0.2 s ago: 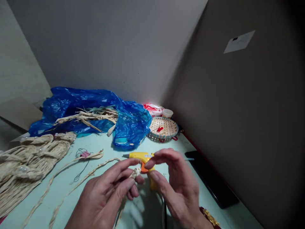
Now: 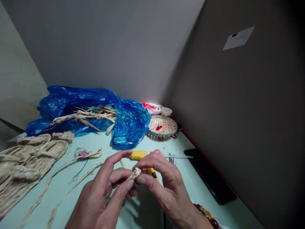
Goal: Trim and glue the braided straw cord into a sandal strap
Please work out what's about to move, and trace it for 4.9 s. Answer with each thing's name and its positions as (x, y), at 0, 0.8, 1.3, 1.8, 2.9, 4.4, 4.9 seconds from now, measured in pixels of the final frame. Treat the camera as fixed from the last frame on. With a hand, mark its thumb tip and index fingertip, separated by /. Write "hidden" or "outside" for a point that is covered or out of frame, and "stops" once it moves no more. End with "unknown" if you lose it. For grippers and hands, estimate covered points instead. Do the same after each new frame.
braided straw cord: (133, 176) (134, 180) (137, 178) (136, 180) (120, 198) (124, 200) (123, 199)
left hand: (129, 176)/(126, 156) (132, 163)/(135, 161) (142, 174)/(143, 180) (141, 177)/(143, 185) (125, 199)/(122, 220) (122, 211)/outside (116, 215)/outside
right hand: (137, 176)/(137, 172) (144, 161)/(144, 168) (146, 157)/(147, 164) (137, 171)/(139, 177) (122, 191)/(124, 195) (129, 186)/(128, 189) (131, 184)/(124, 185)

